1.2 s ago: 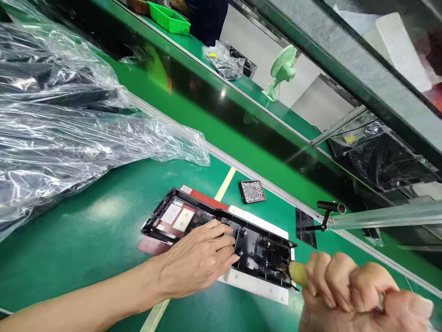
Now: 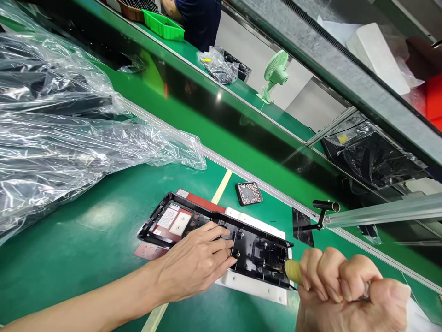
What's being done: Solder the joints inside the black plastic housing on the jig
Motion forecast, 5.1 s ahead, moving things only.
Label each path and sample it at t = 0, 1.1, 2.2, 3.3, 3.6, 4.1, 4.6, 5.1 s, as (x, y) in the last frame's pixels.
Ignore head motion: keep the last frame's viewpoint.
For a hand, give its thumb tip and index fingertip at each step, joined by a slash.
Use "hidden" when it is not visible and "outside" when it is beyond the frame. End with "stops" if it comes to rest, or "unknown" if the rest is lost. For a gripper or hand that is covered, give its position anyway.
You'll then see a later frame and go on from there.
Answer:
yellow-handled soldering iron: (298, 271) (299, 272) (316, 255) (322, 250) (322, 248) (323, 268) (314, 269) (308, 267)
right hand: (388, 277)/(352, 300) (386, 272)/(350, 297) (399, 248)/(377, 276) (409, 248)/(379, 273) (397, 240)/(368, 265) (417, 268)/(380, 298) (409, 269)/(370, 298) (400, 268)/(361, 297)

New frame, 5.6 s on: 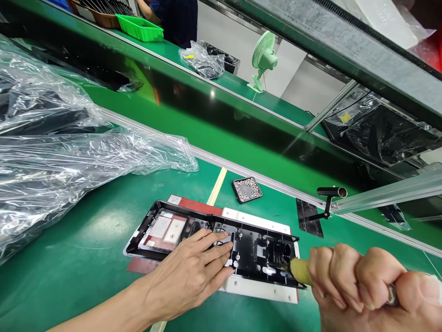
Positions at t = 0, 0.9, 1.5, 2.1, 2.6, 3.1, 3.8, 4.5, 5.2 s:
yellow-handled soldering iron: (305, 271) (303, 271) (304, 271) (302, 272) (300, 275) (303, 263) (306, 249) (307, 245) (322, 252)
right hand: (425, 279)/(377, 307) (418, 283)/(378, 310) (410, 275)/(374, 311) (407, 271)/(371, 308) (412, 274)/(367, 312) unknown

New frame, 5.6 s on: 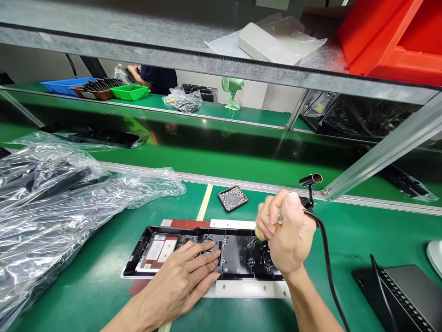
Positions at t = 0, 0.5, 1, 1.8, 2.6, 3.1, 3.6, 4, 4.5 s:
left hand: (214, 272)/(223, 264) (214, 273)/(221, 266) (253, 204)/(258, 186) (308, 209)/(316, 210) (299, 206)/(315, 208) (299, 208)/(316, 211) (293, 206)/(310, 206) (295, 206)/(312, 207) (294, 205)/(314, 207)
right hand: (286, 193)/(272, 222) (284, 194)/(274, 224) (292, 193)/(272, 221) (304, 204)/(264, 213) (297, 203)/(264, 216) (295, 203)/(265, 219) (296, 203)/(268, 218) (296, 203)/(267, 214) (291, 202)/(266, 217)

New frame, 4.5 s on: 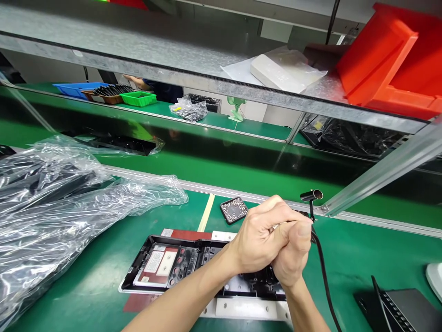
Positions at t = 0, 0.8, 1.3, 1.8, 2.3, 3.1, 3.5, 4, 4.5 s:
right hand: (299, 221)/(273, 233) (296, 221)/(270, 235) (297, 220)/(266, 227) (298, 221)/(273, 237) (300, 225)/(266, 239) (299, 225)/(271, 244) (299, 225)/(267, 241) (296, 226)/(271, 242) (296, 225)/(269, 235)

